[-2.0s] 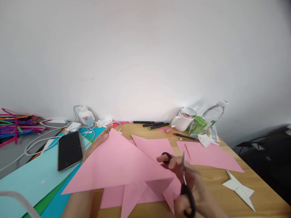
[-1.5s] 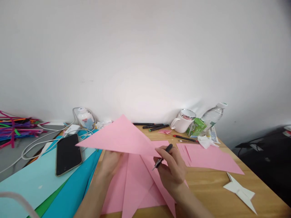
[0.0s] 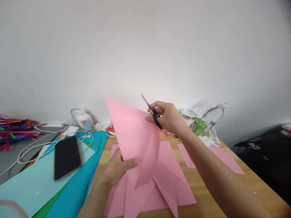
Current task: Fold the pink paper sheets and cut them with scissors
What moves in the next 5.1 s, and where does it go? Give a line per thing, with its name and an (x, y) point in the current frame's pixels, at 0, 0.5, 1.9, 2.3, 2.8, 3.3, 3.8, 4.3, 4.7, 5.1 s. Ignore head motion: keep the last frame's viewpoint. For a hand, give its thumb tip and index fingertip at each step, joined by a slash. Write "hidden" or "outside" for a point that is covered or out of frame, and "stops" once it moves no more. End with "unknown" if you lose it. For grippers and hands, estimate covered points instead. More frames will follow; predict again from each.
pink paper folded into a triangle: (136, 138) (139, 142) (124, 129) (108, 119) (109, 121) (111, 125) stops
black-handled scissors: (152, 111) (156, 112) (167, 143) (173, 156) (152, 169) stops
left hand: (142, 159)/(142, 147) (137, 153)/(144, 146) (139, 144)/(138, 134) (134, 131)/(132, 124) (133, 130)/(134, 127) (135, 136)/(136, 136) (136, 137)/(137, 136) (136, 137)/(138, 137) stops
right hand: (148, 120)/(148, 115) (151, 121)/(152, 115) (157, 145)/(162, 140) (167, 160)/(163, 152) (144, 182)/(143, 170) (145, 178)/(144, 169) (146, 180)/(144, 169) (146, 179)/(145, 170) (144, 181)/(145, 170) (144, 178)/(145, 171)

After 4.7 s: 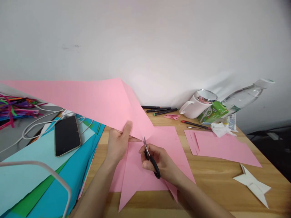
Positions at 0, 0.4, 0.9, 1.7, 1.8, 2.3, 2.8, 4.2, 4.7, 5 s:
pink paper folded into a triangle: (102, 104) (103, 104) (104, 104) (111, 105) (116, 104) (126, 107) (115, 113) (112, 113) stops
left hand: (133, 121)/(137, 121) (133, 122)/(136, 122) (134, 122)/(136, 121) (134, 125)/(134, 128) (138, 127)/(138, 132) (145, 130)/(145, 139) (131, 122)/(129, 120) (132, 124)/(131, 126) stops
right hand: (140, 168)/(142, 156) (141, 165)/(142, 157) (140, 167)/(141, 157) (148, 157)/(147, 153) (147, 157)/(145, 153) (153, 153)/(143, 150) (145, 157)/(141, 155) (140, 169)/(139, 156) stops

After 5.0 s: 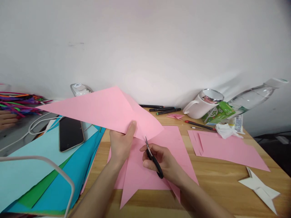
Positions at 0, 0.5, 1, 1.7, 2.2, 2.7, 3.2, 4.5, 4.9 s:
left hand: (136, 121)/(135, 123) (134, 121)/(133, 123) (134, 121)/(134, 123) (134, 121)/(134, 123) (136, 122)/(135, 124) (136, 122)/(136, 125) (136, 122)/(135, 124) (141, 125)/(141, 125) (140, 124)/(140, 126)
right hand: (142, 166)/(141, 154) (141, 167)/(141, 154) (141, 167)/(142, 155) (141, 165)/(142, 156) (140, 165)/(142, 152) (140, 164)/(143, 153) (141, 164)/(143, 154) (141, 162)/(150, 154) (141, 161)/(148, 152)

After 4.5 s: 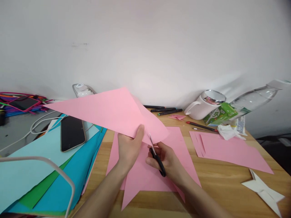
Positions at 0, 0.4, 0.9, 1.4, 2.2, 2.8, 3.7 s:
left hand: (143, 125)/(143, 126) (143, 124)/(143, 126) (143, 125)/(142, 127) (142, 125)/(142, 127) (146, 127)/(146, 129) stops

